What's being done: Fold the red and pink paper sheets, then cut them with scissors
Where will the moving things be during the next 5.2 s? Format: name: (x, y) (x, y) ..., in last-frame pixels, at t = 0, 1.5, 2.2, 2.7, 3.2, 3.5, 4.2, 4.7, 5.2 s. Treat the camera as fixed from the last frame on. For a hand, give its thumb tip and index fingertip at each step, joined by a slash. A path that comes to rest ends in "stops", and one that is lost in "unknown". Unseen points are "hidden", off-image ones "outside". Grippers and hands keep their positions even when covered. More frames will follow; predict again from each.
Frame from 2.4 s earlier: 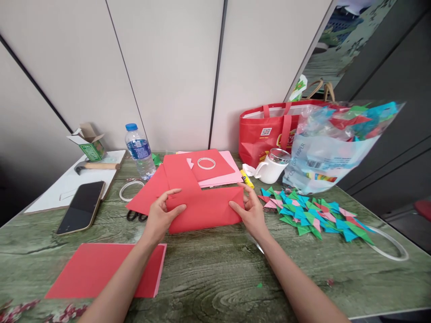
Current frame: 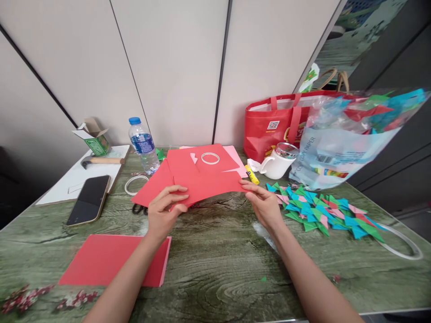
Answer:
left hand: (186, 200)/(190, 200) (191, 200)/(171, 179) (189, 199)/(172, 174) (191, 200)/(175, 175) (192, 200)/(175, 175) (191, 200)/(175, 174) (191, 199)/(176, 173) (191, 199)/(193, 189) (192, 200)/(193, 189)

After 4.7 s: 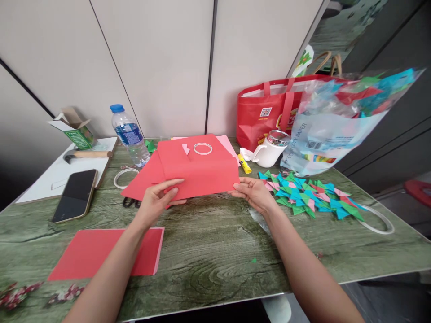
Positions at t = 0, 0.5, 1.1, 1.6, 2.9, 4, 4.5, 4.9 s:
red paper sheet: (201, 178) (202, 177) (202, 178) (202, 178) (201, 178) (202, 214) stops
left hand: (180, 190)/(183, 181) (182, 191)/(183, 180) (180, 190)/(182, 180) (180, 191)/(182, 182) (181, 191)/(183, 183) (182, 235)/(185, 234) (186, 235)/(187, 231) unknown
right hand: (234, 186)/(232, 181) (234, 186)/(232, 180) (234, 186)/(232, 181) (235, 186)/(235, 182) (236, 186)/(233, 181) (237, 219)/(234, 218) (238, 219)/(230, 218) (234, 221)/(229, 219)

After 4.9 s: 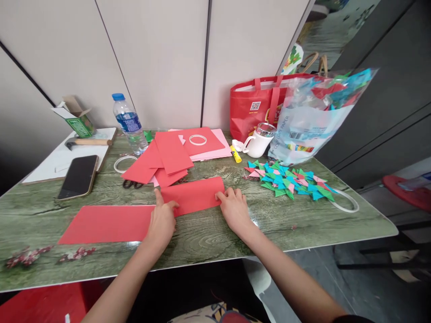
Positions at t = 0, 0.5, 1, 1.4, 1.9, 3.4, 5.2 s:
red paper sheet: (193, 196) (192, 196) (193, 195) (193, 196) (193, 197) (194, 196) (168, 151)
stack of folded red and pink sheets: (162, 161) (162, 161) (162, 161) (162, 161) (162, 161) (162, 161) (156, 170)
right hand: (222, 200)/(218, 200) (218, 203)/(214, 200) (211, 201)/(209, 201) (208, 196)/(207, 196) (202, 198)/(192, 186) (222, 187)/(218, 177) (173, 156)/(174, 155)

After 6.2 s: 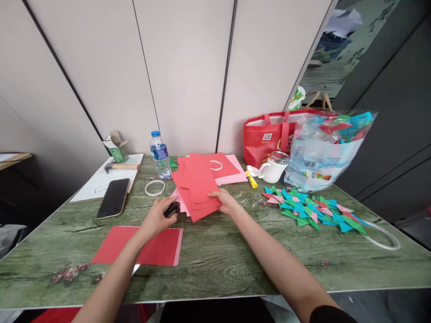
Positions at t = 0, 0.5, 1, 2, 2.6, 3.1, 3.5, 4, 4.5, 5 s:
red paper sheet: (201, 180) (202, 192) (203, 188) (205, 180) (223, 201) (216, 201) (211, 233) (208, 240) (210, 225) (228, 202)
black-handled scissors: (172, 209) (188, 191) (226, 194) (235, 186) (239, 197) (236, 193) (234, 190) (229, 189) (239, 187) (261, 181)
stack of folded red and pink sheets: (195, 195) (204, 210) (201, 188) stops
left hand: (172, 214)/(177, 197) (195, 194)/(187, 184) unknown
right hand: (206, 193)/(205, 191) (211, 197)/(212, 187) (223, 192)/(224, 190) (234, 187)/(233, 180) (229, 194)/(226, 188) (223, 193)/(230, 190) (226, 191)/(226, 183) (228, 197)/(227, 195) (229, 193)/(236, 187) (248, 181)/(257, 181)

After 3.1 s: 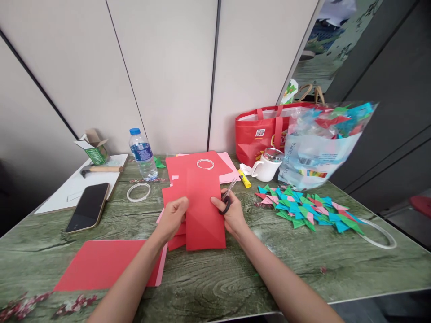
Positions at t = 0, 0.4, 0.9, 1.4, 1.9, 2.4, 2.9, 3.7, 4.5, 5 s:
red paper sheet: (204, 209) (198, 249) (194, 259) (197, 239) (218, 209) (206, 193) (205, 204) (208, 184) (190, 174) (173, 176)
black-handled scissors: (227, 198) (223, 197) (218, 196) (230, 192) (255, 184) (224, 198) (217, 206) (237, 191) (239, 189) (197, 224)
left hand: (188, 197)/(196, 208) (205, 218)/(191, 228) (205, 222)/(189, 230) (199, 207)/(187, 221) (198, 215)/(188, 224) (199, 213)/(202, 205) (211, 223)/(205, 190) (174, 197)/(192, 191) (186, 194)/(182, 183) (174, 185)/(180, 179)
right hand: (212, 200)/(221, 195) (214, 199)/(214, 189) (218, 205)/(215, 203) (218, 199)/(227, 191) (240, 184)/(251, 183) (215, 197)/(223, 195) (204, 213)/(214, 203) (229, 192)/(234, 188) (229, 189)/(235, 181) (186, 244)/(185, 226)

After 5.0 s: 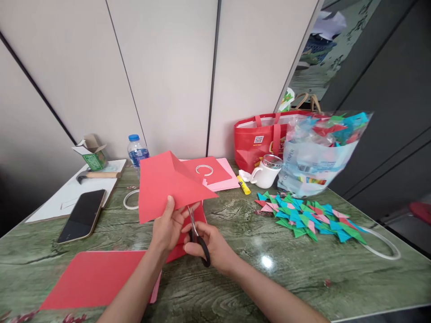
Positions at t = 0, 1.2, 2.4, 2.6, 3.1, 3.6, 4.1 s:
red paper sheet: (172, 184) (174, 194) (198, 181) (204, 180) (200, 185) (197, 194) (165, 163)
black-handled scissors: (196, 235) (202, 236) (243, 198) (249, 193) (245, 196) (244, 199) (214, 222)
left hand: (173, 194)/(179, 187) (189, 207)/(193, 216) (190, 206)/(185, 189) (171, 199)/(179, 191) (175, 205)/(179, 200) (175, 202)/(177, 201) (148, 186)/(149, 188)
right hand: (184, 257)/(183, 237) (190, 244)/(187, 234) (233, 194)/(230, 190) (234, 193)/(239, 187) (230, 198)/(235, 194) (231, 198)/(235, 198) (203, 237)/(205, 220)

